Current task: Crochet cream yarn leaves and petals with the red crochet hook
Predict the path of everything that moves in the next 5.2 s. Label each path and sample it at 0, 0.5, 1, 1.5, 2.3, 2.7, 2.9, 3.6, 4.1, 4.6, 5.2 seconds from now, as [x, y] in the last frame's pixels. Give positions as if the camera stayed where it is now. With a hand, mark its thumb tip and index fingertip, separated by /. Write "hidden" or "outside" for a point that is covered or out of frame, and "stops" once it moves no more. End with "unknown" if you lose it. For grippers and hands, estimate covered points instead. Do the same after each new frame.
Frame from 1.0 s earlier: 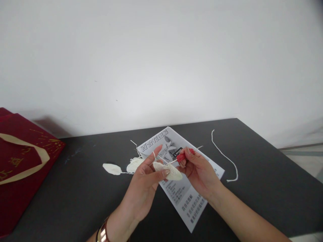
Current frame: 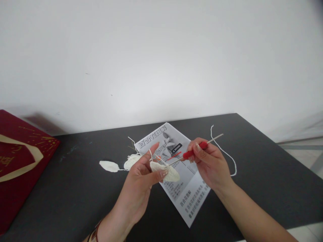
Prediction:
red crochet hook: [195, 151] [186, 151] [196, 152] [202, 166] [185, 176] [191, 170] [189, 165] [176, 170] [180, 170] [183, 171] [184, 170]
cream crochet leaf with wire stem: [166, 172] [167, 174] [167, 175] [165, 171] [159, 155] [164, 148] [161, 148] [157, 148] [158, 149] stops
left hand: [168, 168]/[159, 144] [169, 171]/[158, 144] [170, 171]/[160, 146] [169, 167]/[157, 143] [163, 154]/[155, 136] [168, 147]/[159, 127] [165, 147]/[154, 127] [158, 147]/[145, 127] [160, 148]/[150, 127] [160, 148]/[152, 126] [161, 150]/[152, 131]
right hand: [194, 144]/[191, 150] [185, 143]/[184, 150] [194, 144]/[193, 151] [193, 166]/[188, 168] [181, 174]/[171, 172] [184, 164]/[176, 161] [182, 162]/[176, 158] [172, 168]/[163, 161] [175, 167]/[166, 162] [177, 169]/[169, 162] [178, 166]/[171, 161]

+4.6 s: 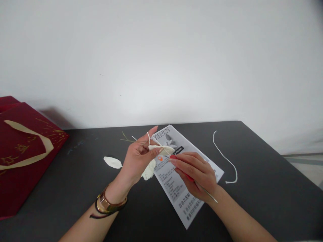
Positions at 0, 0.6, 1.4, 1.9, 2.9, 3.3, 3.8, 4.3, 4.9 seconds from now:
red crochet hook: [184, 170] [185, 170] [196, 174] [195, 173] [206, 175] [211, 169] [209, 164] [208, 164] [192, 150]
cream crochet leaf with wire stem: [162, 150] [163, 150] [169, 155] [168, 156] [165, 156] [165, 162] [169, 179] [169, 188] [168, 159]
left hand: [163, 147]/[157, 127] [164, 149]/[156, 131] [165, 153]/[154, 133] [166, 156]/[152, 131] [169, 154]/[163, 132] [169, 160]/[167, 136] [171, 175]/[174, 150] [171, 186]/[179, 158] [171, 159]/[167, 140]
right hand: [179, 169]/[171, 161] [179, 166]/[173, 159] [186, 169]/[180, 163] [187, 173]/[179, 167] [194, 171]/[188, 166] [199, 166]/[193, 162] [201, 164]/[197, 164] [202, 161]/[197, 166] [191, 145]/[186, 148]

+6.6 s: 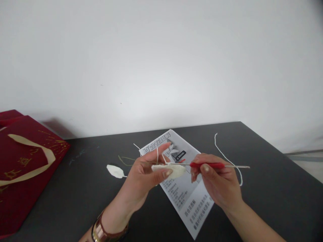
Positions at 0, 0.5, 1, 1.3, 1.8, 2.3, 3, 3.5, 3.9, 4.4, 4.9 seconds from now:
red crochet hook: [207, 165] [206, 166] [207, 166] [209, 177] [207, 162] [217, 165] [199, 159] [197, 158] [196, 160] [200, 175] [197, 163]
cream crochet leaf with wire stem: [169, 170] [169, 174] [168, 172] [168, 168] [172, 172] [175, 180] [179, 185] [173, 171] [169, 168] [171, 172] [173, 178]
left hand: [172, 170]/[169, 145] [173, 173]/[167, 143] [171, 170]/[165, 143] [171, 167]/[159, 143] [175, 168]/[160, 140] [180, 177]/[173, 147] [183, 182]/[175, 147] [175, 167]/[157, 137] [174, 164]/[152, 139] [173, 170]/[164, 142] [176, 175]/[169, 143]
right hand: [201, 166]/[197, 161] [201, 166]/[197, 162] [200, 165]/[196, 161] [198, 173]/[195, 168] [200, 155]/[196, 159] [207, 157]/[204, 164] [193, 151]/[192, 161] [196, 152]/[189, 153] [190, 157]/[187, 155] [190, 173]/[186, 168] [195, 160]/[189, 161]

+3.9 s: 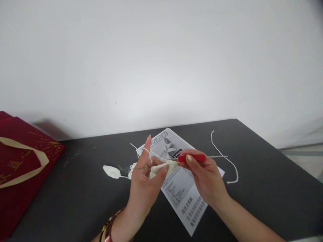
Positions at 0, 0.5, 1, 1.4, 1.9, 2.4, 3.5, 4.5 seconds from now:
red crochet hook: [192, 158] [195, 173] [192, 161] [191, 161] [201, 161] [200, 160] [205, 166] [195, 191]
cream crochet leaf with wire stem: [165, 167] [167, 171] [168, 177] [168, 181] [169, 188] [170, 188] [169, 187] [165, 165]
left hand: [170, 163]/[147, 138] [168, 169]/[160, 141] [171, 174]/[165, 142] [174, 179]/[168, 146] [176, 183]/[173, 151] [176, 186]/[172, 152] [176, 184]/[171, 151] [166, 165]/[151, 140]
right hand: [186, 156]/[183, 153] [185, 171]/[181, 167] [190, 158]/[184, 159] [191, 156]/[185, 161] [199, 156]/[195, 163] [197, 154]/[193, 161] [200, 163]/[195, 168] [190, 193]/[178, 185]

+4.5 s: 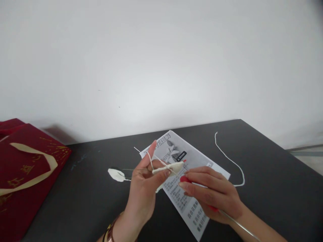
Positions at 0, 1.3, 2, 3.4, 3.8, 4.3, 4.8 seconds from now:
red crochet hook: [199, 195] [212, 173] [193, 159] [208, 173] [212, 176] [211, 176] [192, 161]
cream crochet leaf with wire stem: [169, 168] [169, 187] [167, 172] [166, 183] [166, 193] [167, 204] [169, 175]
left hand: [169, 168]/[154, 144] [177, 187]/[178, 166] [174, 172]/[168, 152] [167, 184]/[169, 154] [167, 195]/[177, 165] [169, 204]/[179, 178] [176, 176]/[179, 157]
right hand: [194, 197]/[182, 189] [205, 173]/[200, 175] [190, 153]/[186, 157] [203, 175]/[196, 172] [208, 181]/[200, 180] [210, 179]/[204, 179] [190, 156]/[186, 159]

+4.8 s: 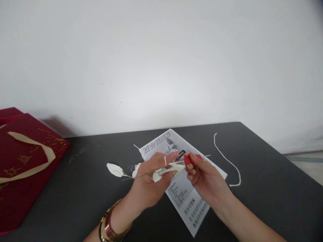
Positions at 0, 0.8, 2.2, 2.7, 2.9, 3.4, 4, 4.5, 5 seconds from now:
red crochet hook: [192, 159] [191, 160] [209, 168] [211, 171] [214, 174] [213, 171] [191, 159] [190, 161] [197, 162]
cream crochet leaf with wire stem: [169, 171] [164, 169] [164, 176] [163, 186] [163, 187] [162, 190] [170, 164] [171, 168] [181, 178]
left hand: [176, 172]/[179, 154] [173, 165]/[166, 150] [168, 173]/[170, 153] [166, 184]/[176, 161] [167, 187]/[177, 163] [167, 191]/[176, 172] [178, 167]/[177, 155] [182, 174]/[178, 151] [173, 184]/[184, 166]
right hand: [190, 154]/[185, 157] [188, 155]/[182, 156] [206, 171]/[200, 168] [210, 176]/[202, 173] [212, 178]/[203, 175] [214, 174]/[207, 173] [191, 153]/[184, 154] [181, 163]/[180, 157] [193, 162]/[185, 164]

